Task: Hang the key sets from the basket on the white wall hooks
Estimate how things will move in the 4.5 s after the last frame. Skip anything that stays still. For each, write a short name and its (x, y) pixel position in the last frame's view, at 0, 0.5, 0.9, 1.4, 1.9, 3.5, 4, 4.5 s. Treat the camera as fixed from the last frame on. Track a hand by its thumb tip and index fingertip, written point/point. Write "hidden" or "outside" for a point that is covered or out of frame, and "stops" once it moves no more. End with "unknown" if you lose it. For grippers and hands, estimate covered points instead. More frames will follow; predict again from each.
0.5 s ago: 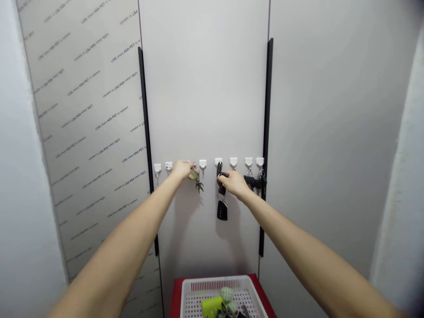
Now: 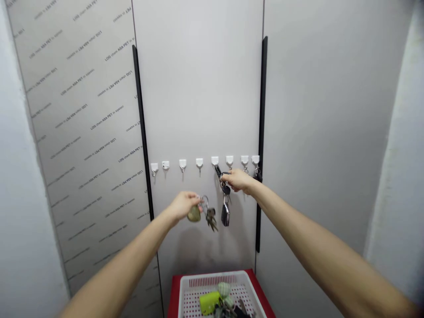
black car fob with leather strap: (225, 203) (223, 197) (225, 203) (218, 193) (227, 288) (230, 312) stops
key bunch with round brass charm: (203, 214) (205, 299) (215, 315) (215, 316) outside outside stops
small bunch of black-headed keys: (258, 175) (258, 175) (258, 175) (258, 175) (258, 175) (269, 162) (245, 284) (241, 300)
key bunch with round black heads: (246, 181) (246, 181) (246, 181) (246, 181) (246, 181) (257, 162) (234, 287) hidden
ring of long silver and black keys: (226, 187) (220, 177) (220, 186) (220, 181) (228, 280) hidden hidden hidden
left hand: (204, 199)/(205, 203) (205, 279)/(210, 285) (205, 316)/(214, 315) outside outside/(209, 317) (255, 155)/(257, 162) (241, 292)/(241, 288) unknown
right hand: (222, 179)/(226, 181) (218, 172)/(223, 172) (219, 180)/(224, 181) (220, 175)/(220, 178) (227, 275)/(225, 280) (262, 156)/(257, 157) (241, 282)/(240, 279) (246, 302)/(240, 292)

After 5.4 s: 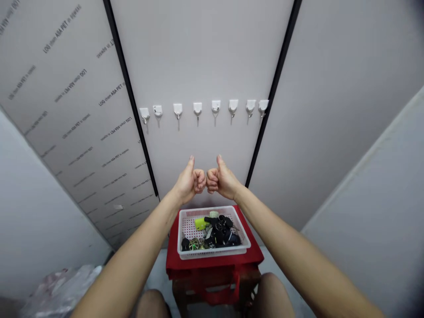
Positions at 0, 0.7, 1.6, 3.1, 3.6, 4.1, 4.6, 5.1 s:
keychain with neon green tag, bow and strap: (204, 222) (207, 221) (198, 201) (170, 199) (147, 180) (147, 172) stops
left hand: (192, 157)/(200, 182) (201, 226)/(203, 219) (195, 205)/(197, 201) (171, 173)/(174, 177) (146, 145)/(148, 153) (148, 142)/(147, 148) (148, 141)/(148, 145) (150, 148)/(152, 152)
right hand: (219, 156)/(217, 179) (217, 228)/(212, 219) (204, 216)/(199, 211) (169, 165)/(167, 165) (139, 134)/(140, 136) unknown

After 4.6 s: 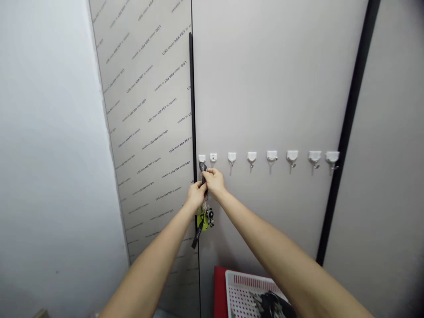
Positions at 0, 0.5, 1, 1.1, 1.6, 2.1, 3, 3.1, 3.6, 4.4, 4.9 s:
black car fob with leather strap: outside outside outside outside (286, 314) (277, 294) (218, 204) (216, 196) (211, 205) (214, 193) (214, 197)
left hand: (207, 186)/(207, 190) (204, 191)/(205, 194) (211, 227)/(211, 218) (224, 251)/(224, 244) outside/(276, 317) (259, 268)/(274, 284) (224, 182)/(224, 190) (220, 171)/(221, 180) (220, 181)/(219, 190) (219, 204)/(220, 199) (239, 266)/(241, 261)
right hand: (203, 173)/(203, 172) (215, 191)/(213, 190) outside/(281, 309) outside outside (279, 315)/(262, 281) (218, 170)/(216, 176) (215, 161)/(213, 167) (214, 173)/(212, 180) (276, 309)/(266, 304) outside

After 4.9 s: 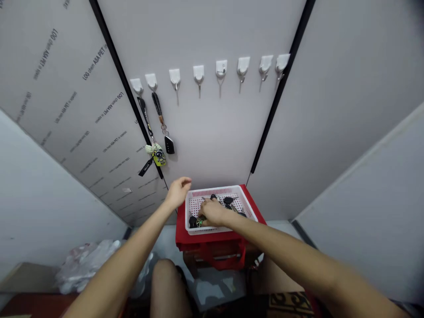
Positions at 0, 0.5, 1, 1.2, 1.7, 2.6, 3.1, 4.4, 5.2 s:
key bunch with round brass charm: (203, 221) (205, 204) (209, 185) (204, 185) (188, 146) (181, 117) stops
small bunch of black-headed keys: hidden hidden (212, 200) (212, 200) (212, 200) (212, 200) (212, 200) (203, 168) (198, 102)
left hand: (190, 185)/(193, 182) (198, 197)/(202, 198) (204, 192)/(205, 196) (198, 179)/(201, 183) (184, 126)/(188, 130) (180, 119)/(178, 116) (181, 134)/(174, 125) (212, 171)/(210, 169) (194, 108)/(196, 107)
right hand: (203, 226)/(200, 219) (201, 202)/(205, 199) (212, 170)/(218, 171) (212, 171)/(213, 169) (188, 126)/(190, 132) (179, 97)/(177, 98) (200, 147)/(197, 144) (206, 157)/(207, 160) (202, 89)/(198, 93)

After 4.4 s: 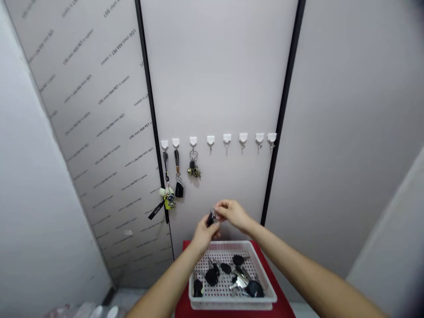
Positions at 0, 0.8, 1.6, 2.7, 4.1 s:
small bunch of black-headed keys: (212, 218) (209, 160) stops
key bunch with round black heads: (212, 276) (212, 276) (215, 273) (221, 235) (228, 159)
left hand: (220, 223)/(218, 220) (207, 166)/(208, 164) (214, 254)/(216, 250) (225, 237)/(225, 231) (226, 167)/(224, 168)
right hand: (215, 209)/(215, 212) (213, 152)/(210, 153) (250, 281)/(245, 278) (223, 227)/(221, 230) (236, 158)/(232, 153)

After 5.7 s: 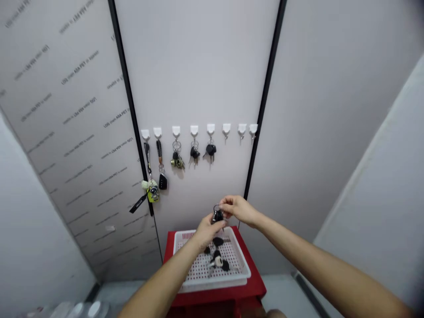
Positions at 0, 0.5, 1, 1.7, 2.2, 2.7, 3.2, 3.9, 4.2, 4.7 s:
ring of long silver and black keys: (217, 216) (225, 146) stops
ring of black-headed keys: (218, 241) (218, 241) (218, 241) (213, 242) (215, 241) (216, 241) (231, 179) (241, 148) stops
left hand: (226, 221)/(226, 215) (229, 151)/(230, 152) (223, 162)/(218, 159) (192, 239)/(193, 235) (200, 243)/(200, 238) (200, 246)/(201, 240) (233, 183)/(236, 184) (237, 164)/(232, 158) (212, 216)/(214, 210) (201, 255)/(204, 251)
right hand: (220, 205)/(221, 207) (231, 136)/(232, 137) (229, 141)/(227, 141) (216, 246)/(212, 247) (216, 239)/(216, 243) (217, 240)/(216, 243) (234, 171)/(232, 172) (246, 140)/(244, 141) (238, 183)/(233, 181) (221, 259)/(220, 257)

